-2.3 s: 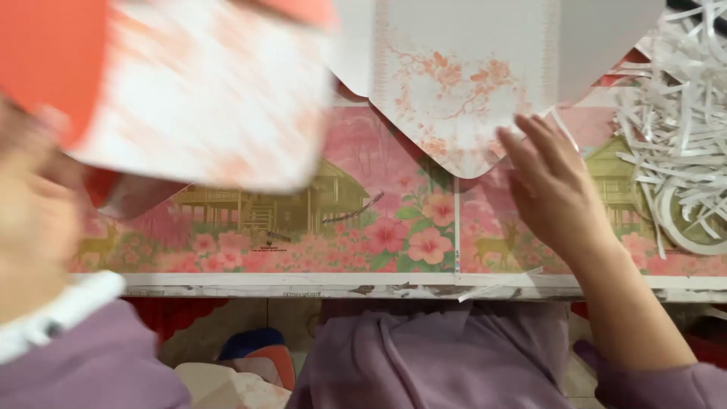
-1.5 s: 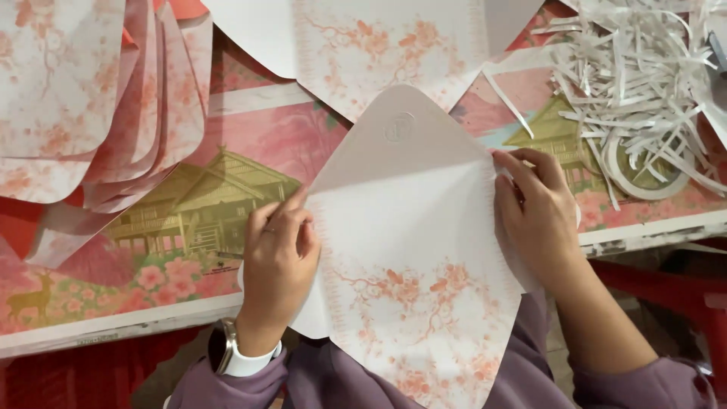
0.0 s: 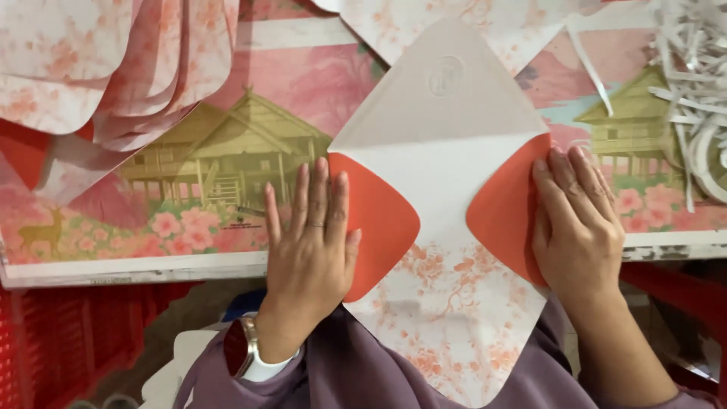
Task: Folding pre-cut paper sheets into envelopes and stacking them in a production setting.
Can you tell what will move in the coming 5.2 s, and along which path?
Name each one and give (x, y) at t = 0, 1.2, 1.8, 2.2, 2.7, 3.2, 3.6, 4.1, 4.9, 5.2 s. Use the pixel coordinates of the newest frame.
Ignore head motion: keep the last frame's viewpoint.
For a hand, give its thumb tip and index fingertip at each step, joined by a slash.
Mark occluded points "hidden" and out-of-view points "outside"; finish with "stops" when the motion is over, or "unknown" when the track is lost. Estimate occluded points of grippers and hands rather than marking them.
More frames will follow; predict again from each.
red envelope with floral lining: (443, 216) (435, 238) (438, 213) (341, 163) (82, 29) stops
red envelope with floral lining: (454, 11) (454, 11) (454, 11) (454, 11) (466, 218) (463, 209) (460, 210) (458, 204) (462, 207) (465, 215)
left hand: (361, 228)/(342, 176) (364, 199)/(398, 174) (328, 247)/(323, 203) unknown
right hand: (554, 189)/(538, 167) (483, 248)/(466, 220) (514, 246)/(522, 227) (517, 88)/(505, 58) (528, 332)/(496, 320) (603, 148)/(590, 136) (586, 140)/(576, 133) (575, 177)/(579, 141) (555, 179)/(560, 154) (551, 171)/(548, 124)

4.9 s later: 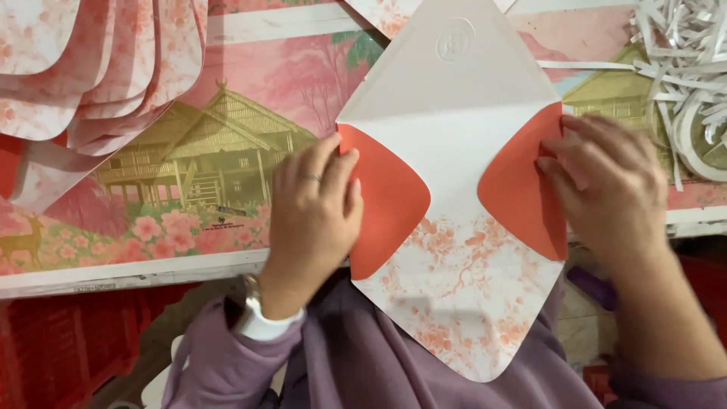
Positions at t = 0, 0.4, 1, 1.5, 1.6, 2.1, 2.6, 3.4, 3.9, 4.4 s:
red envelope with floral lining: (454, 193) (457, 201) (459, 195) (119, 25) outside outside stops
red envelope with floral lining: (392, 11) (392, 11) (392, 11) (392, 11) (392, 11) outside (439, 198) stops
left hand: (352, 179)/(351, 152) (351, 168)/(377, 128) (348, 232)/(351, 187) (103, 139)/(101, 131) (54, 114)/(42, 96) (167, 91)/(166, 8) (316, 176)/(332, 150) (332, 162)/(333, 155) (310, 164)/(302, 156) (357, 218)/(335, 169)
right hand: (546, 160)/(551, 134) (543, 152)/(537, 104) (483, 230)/(496, 211) (570, 92)/(542, 78) (514, 74)/(501, 28) (506, 42)/(494, 40) (561, 149)/(551, 126) (600, 149)/(598, 129) (550, 166)/(544, 135) (549, 166)/(529, 150)

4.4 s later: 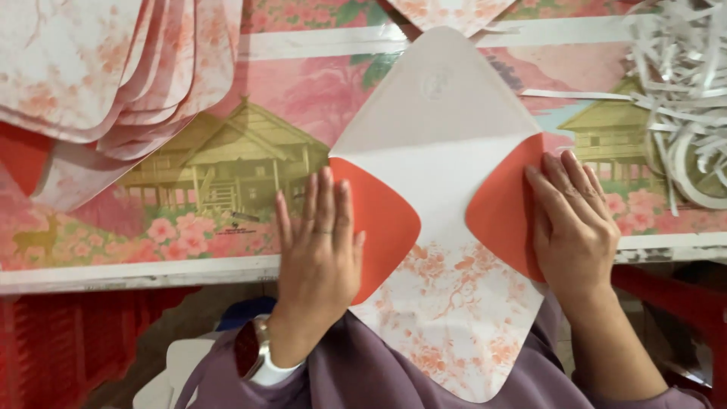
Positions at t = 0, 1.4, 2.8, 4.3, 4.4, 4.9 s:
red envelope with floral lining: (443, 216) (448, 230) (94, 23) stops
red envelope with floral lining: (451, 11) (451, 11) (458, 227) (447, 206) (444, 203) (449, 202)
left hand: (364, 229)/(347, 181) (350, 248)/(344, 203) (344, 199)/(365, 162) (321, 224)/(345, 168) (351, 218)/(347, 162) (363, 195)/(356, 164)
right hand: (549, 187)/(531, 171) (472, 254)/(489, 234) (551, 223)/(542, 199) (547, 191)/(543, 165) (546, 191)/(541, 167) (538, 181)/(551, 132)

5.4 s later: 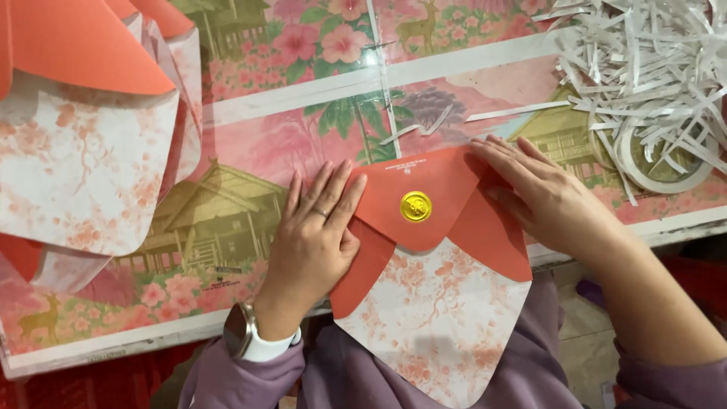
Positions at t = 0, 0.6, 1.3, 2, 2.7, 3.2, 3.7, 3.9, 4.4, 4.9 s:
red envelope with floral lining: (429, 239) (427, 231) outside hidden hidden hidden hidden hidden hidden hidden
stack of red envelopes: (125, 131) (125, 131) (32, 115) (128, 89) (454, 82) (529, 43) (506, 174) (442, 140) (392, 29) (428, 57)
red envelope with floral lining: (48, 264) (48, 264) (48, 264) (48, 264) (48, 264) (67, 189) (246, 132) (369, 145) hidden hidden
left hand: (336, 223)/(362, 175) (339, 267)/(319, 223) outside (22, 158)/outside (367, 237)/(176, 52) (65, 162)/outside (91, 63)/(105, 34) (331, 97)/(283, 8) (275, 179)/(183, 10) (305, 153)/(268, 52)
right hand: (494, 188)/(474, 148) (473, 276)/(488, 248) (177, 37)/outside (233, 49)/(235, 26) (524, 110)/outside outside (499, 77)/(500, 91) outside/(461, 43) (461, 85)/outside (220, 305)/outside

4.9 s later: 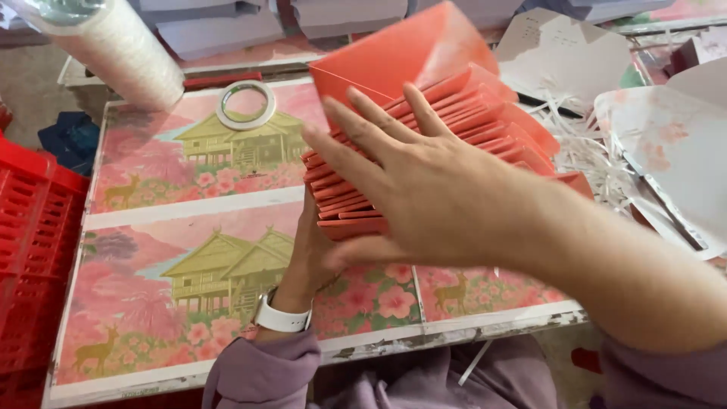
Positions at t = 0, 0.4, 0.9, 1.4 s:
stack of red envelopes: (432, 159) (386, 134) (611, 104) (455, 184)
red envelope with floral lining: (398, 57) (380, 88) (361, 122) (337, 155)
left hand: (362, 201)/(343, 149) (335, 169)/(305, 142) (402, 77)/(425, 91) (340, 153)/(308, 99)
right hand: (324, 262)/(298, 118) (460, 247)/(450, 252) (608, 193)/(612, 176) (517, 226)/(510, 225)

